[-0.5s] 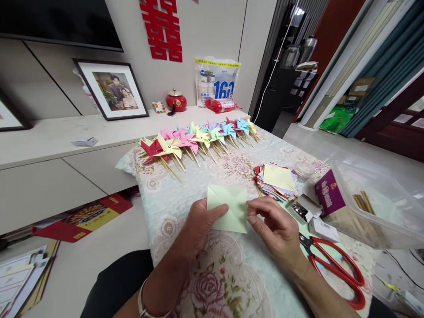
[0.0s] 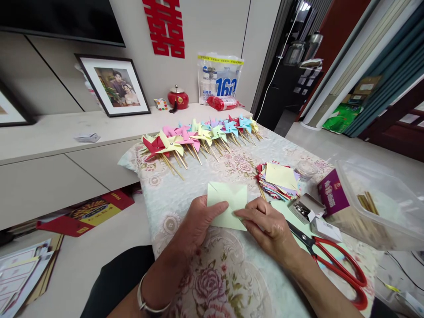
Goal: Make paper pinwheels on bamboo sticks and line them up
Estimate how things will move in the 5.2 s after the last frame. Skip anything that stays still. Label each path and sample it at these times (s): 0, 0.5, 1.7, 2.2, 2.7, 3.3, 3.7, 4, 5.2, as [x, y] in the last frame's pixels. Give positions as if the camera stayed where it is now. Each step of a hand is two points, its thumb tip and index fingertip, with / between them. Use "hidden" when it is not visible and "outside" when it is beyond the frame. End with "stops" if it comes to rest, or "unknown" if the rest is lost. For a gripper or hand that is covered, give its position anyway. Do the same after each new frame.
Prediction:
light green paper pinwheel: [228, 206] [232, 206] [238, 214] [237, 214] [245, 230] [246, 228] [247, 215] [246, 214] [230, 208]
left hand: [232, 203]/[232, 199] [239, 209]/[237, 207] [239, 218]/[238, 221] [240, 218]/[239, 219] [241, 233]/[243, 222] [244, 221]/[243, 208] [249, 215]/[247, 203] [252, 219]/[249, 206] [232, 210]/[232, 199]
right hand: [246, 219]/[233, 215] [244, 221]/[237, 224] [242, 220]/[251, 230] [243, 218]/[251, 228] [247, 218]/[241, 199] [245, 225]/[242, 194] [251, 208]/[256, 185] [248, 210]/[252, 189] [248, 219]/[236, 219]

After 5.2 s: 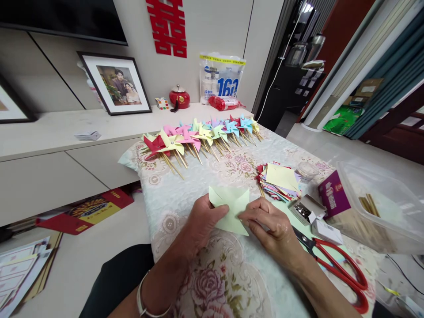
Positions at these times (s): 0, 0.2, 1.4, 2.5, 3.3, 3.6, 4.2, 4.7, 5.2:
light green paper pinwheel: [231, 208] [230, 208] [238, 217] [241, 229] [249, 215] [247, 215] [246, 216] [234, 211] [231, 210]
left hand: [232, 210]/[232, 199] [232, 211]/[233, 202] [241, 222]/[238, 217] [237, 237]/[244, 233] [249, 222]/[241, 214] [249, 221]/[240, 219] [248, 221]/[241, 218] [235, 212]/[236, 207] [233, 212]/[232, 207]
right hand: [248, 219]/[236, 220] [246, 223]/[237, 226] [249, 226]/[251, 234] [244, 233]/[238, 196] [252, 215]/[255, 185] [249, 215]/[254, 187] [247, 216]/[250, 190] [253, 212]/[252, 202] [246, 222]/[236, 223]

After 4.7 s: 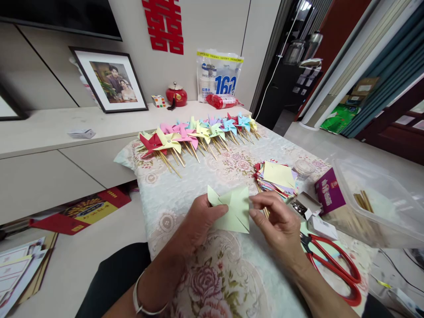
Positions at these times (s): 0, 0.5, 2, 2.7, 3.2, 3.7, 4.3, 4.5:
light green paper pinwheel: [231, 208] [228, 208] [235, 217] [234, 216] [235, 225] [236, 224] [241, 220] [244, 215]
left hand: [232, 209]/[233, 204] [229, 209]/[229, 204] [235, 221]/[233, 218] [232, 220]/[232, 217] [231, 231]/[230, 228] [233, 231]/[232, 231] [237, 225]/[236, 221] [242, 216]/[239, 209]
right hand: [250, 210]/[249, 200] [242, 219]/[233, 221] [245, 225]/[247, 232] [240, 222]/[244, 231] [241, 225]/[236, 192] [245, 231]/[232, 198] [249, 225]/[238, 192] [248, 215]/[247, 185]

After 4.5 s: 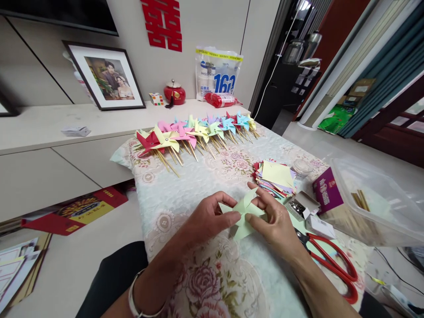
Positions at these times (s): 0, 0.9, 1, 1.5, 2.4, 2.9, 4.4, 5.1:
light green paper pinwheel: [243, 215] [236, 210] [233, 209] [230, 210] [229, 212] [232, 215] [234, 216] [227, 209]
left hand: [241, 215]/[238, 208] [240, 213]/[238, 211] [233, 208]/[230, 207] [230, 210]/[228, 208] [231, 213]/[228, 211] [233, 218]/[231, 217] [237, 219]/[232, 219] [231, 210]/[229, 209]
right hand: [247, 214]/[246, 184] [244, 213]/[243, 191] [249, 208]/[249, 187] [242, 216]/[236, 202] [240, 221]/[238, 227] [244, 221]/[244, 227] [244, 219]/[246, 227] [247, 210]/[246, 213]

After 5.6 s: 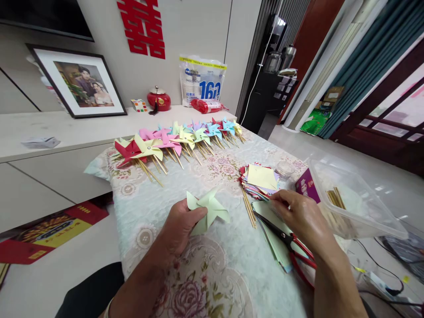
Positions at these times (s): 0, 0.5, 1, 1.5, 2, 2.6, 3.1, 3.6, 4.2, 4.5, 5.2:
light green paper pinwheel: [207, 209] [211, 210] [211, 210] [206, 210] [196, 204] [198, 203] [199, 206] [199, 207] [200, 208] [200, 208] [197, 204]
left hand: [211, 210]/[208, 209] [215, 210]/[212, 208] [215, 210]/[211, 209] [210, 211]/[206, 209] [198, 204]/[197, 203] [201, 204]/[199, 203] [201, 206]/[201, 205] [201, 209]/[201, 206] [202, 210]/[201, 207] [203, 209]/[201, 207] [200, 205]/[198, 203]
right hand: [277, 201]/[273, 206] [285, 202]/[280, 206] [284, 206]/[279, 210] [282, 204]/[279, 209] [283, 206]/[279, 207] [281, 204]/[279, 211] [283, 205]/[279, 212] [282, 207]/[277, 211] [282, 206]/[277, 210] [284, 206]/[280, 210] [241, 227]/[238, 231]

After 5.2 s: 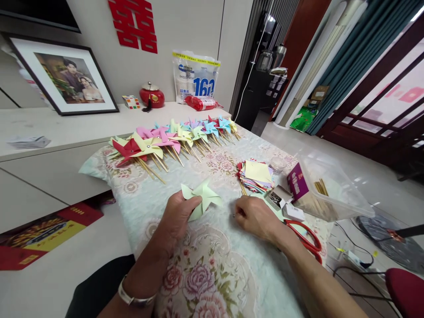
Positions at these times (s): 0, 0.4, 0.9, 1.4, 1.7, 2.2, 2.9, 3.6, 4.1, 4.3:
light green paper pinwheel: [202, 197] [198, 194] [203, 194] [203, 195] [203, 195] [207, 197] [212, 201] stops
small metal thumbtack: [234, 216] [227, 215] [227, 214] [224, 208] [225, 202] [225, 200] hidden hidden hidden hidden
left hand: [205, 198]/[203, 197] [202, 194]/[200, 192] [206, 194]/[203, 192] [205, 195]/[201, 193] [205, 195]/[203, 193] [208, 198]/[204, 198] [214, 204]/[208, 205] stops
right hand: [241, 216]/[239, 220] [228, 197]/[230, 203] [231, 215]/[229, 216] [224, 207]/[227, 210] [224, 202]/[226, 201] [229, 199]/[228, 201] [218, 204]/[218, 209] stops

